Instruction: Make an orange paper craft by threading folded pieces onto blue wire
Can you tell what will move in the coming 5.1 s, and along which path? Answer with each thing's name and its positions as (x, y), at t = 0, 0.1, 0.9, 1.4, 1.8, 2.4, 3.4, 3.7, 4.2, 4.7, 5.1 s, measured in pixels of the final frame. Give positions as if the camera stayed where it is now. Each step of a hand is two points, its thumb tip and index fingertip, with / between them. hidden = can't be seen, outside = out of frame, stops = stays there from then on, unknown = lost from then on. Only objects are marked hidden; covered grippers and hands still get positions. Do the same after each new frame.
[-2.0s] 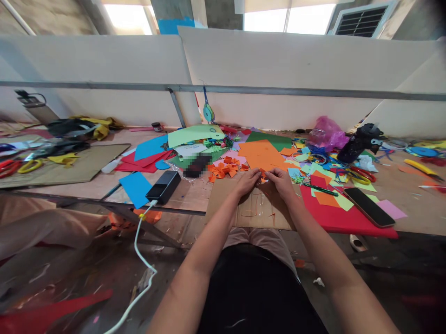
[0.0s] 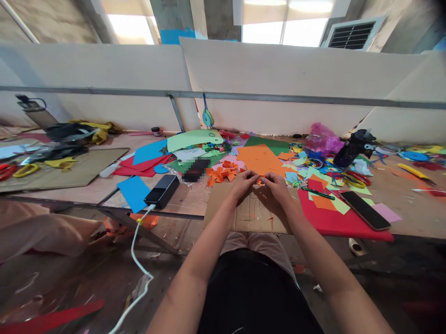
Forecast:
folded orange paper piece: (259, 180) (260, 181) (261, 176) (259, 176) (260, 177) (260, 180) (237, 160) hidden hidden hidden hidden
left hand: (259, 176)/(257, 179) (260, 177)/(257, 180) (262, 178)/(258, 181) (262, 180)/(256, 178) (264, 182)/(259, 180) (261, 177)/(258, 180) (241, 156)/(236, 157) (245, 173)/(242, 171) (243, 165)/(241, 165) (248, 165)/(247, 159) (247, 165)/(248, 163)
right hand: (261, 178)/(264, 183) (263, 177)/(265, 182) (263, 177)/(265, 181) (262, 176)/(263, 180) (264, 177)/(264, 180) (261, 179)/(262, 183) (257, 187)/(258, 189) (254, 176)/(253, 176) (245, 167)/(245, 168) (250, 163)/(251, 164) (249, 167)/(245, 163)

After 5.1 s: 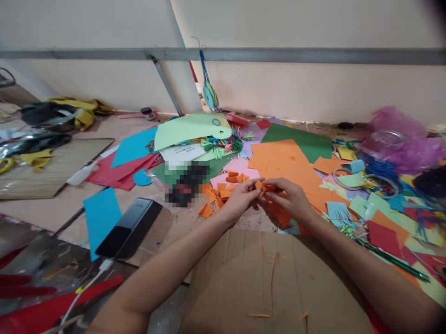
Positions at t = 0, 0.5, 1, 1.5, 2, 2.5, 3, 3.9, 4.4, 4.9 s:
pile of folded orange paper pieces: (220, 194) (220, 194) (220, 194) (220, 194) (220, 194) (220, 194) (220, 194) (220, 194) (220, 194) (223, 208)
left hand: (266, 191)/(266, 180) (264, 191)/(265, 180) (265, 194)/(263, 176) (254, 173)/(256, 168) (245, 178)/(242, 174) (267, 172)/(262, 174) (257, 176)/(260, 173) (262, 174)/(264, 175) (281, 195)/(282, 191) (238, 205)/(244, 186)
right hand: (268, 193)/(262, 185) (270, 191)/(269, 190) (271, 188)/(269, 183) (273, 184)/(275, 185) (275, 180)/(272, 178) (280, 175)/(273, 177) (277, 180)/(277, 178) (275, 181)/(276, 182) (276, 179)/(275, 185) (275, 185)/(276, 178)

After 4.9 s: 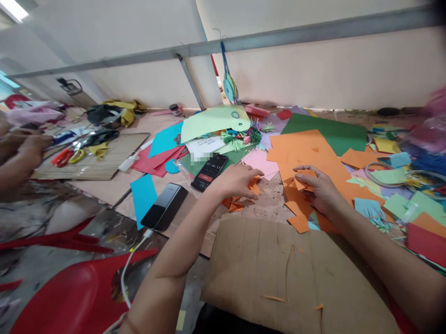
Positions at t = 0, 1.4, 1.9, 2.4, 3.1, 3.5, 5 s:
left hand: (255, 195)/(261, 177) (254, 201)/(264, 200) (271, 187)/(275, 189) (294, 199)/(298, 201) (259, 188)/(257, 181) (261, 188)/(257, 191) (235, 182)/(239, 176)

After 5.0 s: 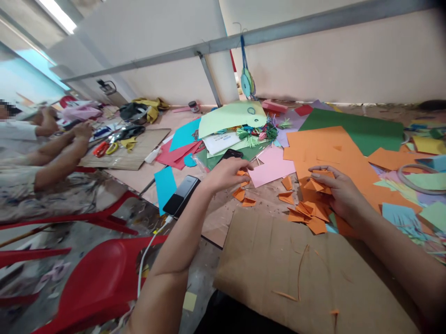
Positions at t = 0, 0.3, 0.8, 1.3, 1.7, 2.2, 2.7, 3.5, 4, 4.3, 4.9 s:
pile of folded orange paper pieces: hidden hidden (306, 203) (306, 205) (299, 204) (293, 202) (293, 200) (308, 242) (307, 236) (308, 239) (317, 246)
left hand: (250, 177)/(254, 172) (251, 182)/(251, 185) (255, 207)/(260, 180) (257, 195)/(266, 182) (245, 195)/(250, 177) (249, 191)/(258, 178) (256, 191)/(257, 190) (268, 210)/(278, 195) (273, 193)/(282, 190) (284, 232)/(301, 212) (261, 288)/(290, 271)
right hand: (310, 175)/(312, 171) (311, 175)/(312, 170) (309, 177)/(311, 172) (300, 184)/(293, 179) (312, 220)/(290, 191) (303, 215)/(289, 193) (296, 205)/(290, 201) (327, 226)/(314, 210) (317, 210)/(309, 204) (313, 202)/(303, 198) (330, 213)/(338, 218)

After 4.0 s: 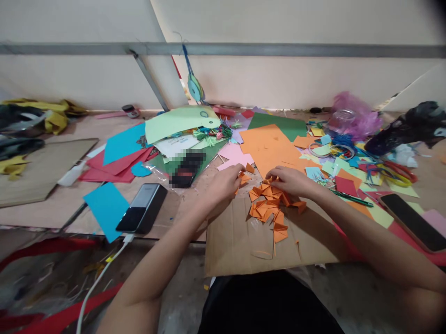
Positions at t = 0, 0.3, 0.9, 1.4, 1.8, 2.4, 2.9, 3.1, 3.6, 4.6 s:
folded orange paper piece: (300, 207) (300, 207) (300, 207) (300, 207) (300, 207) (303, 207) (305, 204) (308, 203) (292, 205) (285, 213)
folded orange paper piece: hidden hidden (255, 221) (255, 221) (255, 221) (255, 221) (262, 218) (265, 217) (272, 214) (282, 220)
thin orange paper strip: (262, 257) (262, 257) hidden hidden hidden (214, 249) (255, 318) stops
left hand: (240, 178)/(245, 174) (255, 200)/(263, 183) (247, 258)/(265, 231) (256, 246)/(259, 236) (254, 256)/(258, 256) (254, 270)/(253, 266) (283, 243)/(296, 231) (286, 230)/(289, 227) (291, 219)/(281, 217) (295, 225)/(284, 219)
right hand: (272, 182)/(267, 181) (269, 176)/(262, 176) (280, 177)/(285, 180) (299, 247)/(294, 243) (311, 273)/(312, 274) (314, 215)/(314, 216) (318, 215)/(318, 215) (320, 216)/(318, 214) (310, 221)/(302, 213) (293, 223)/(294, 223)

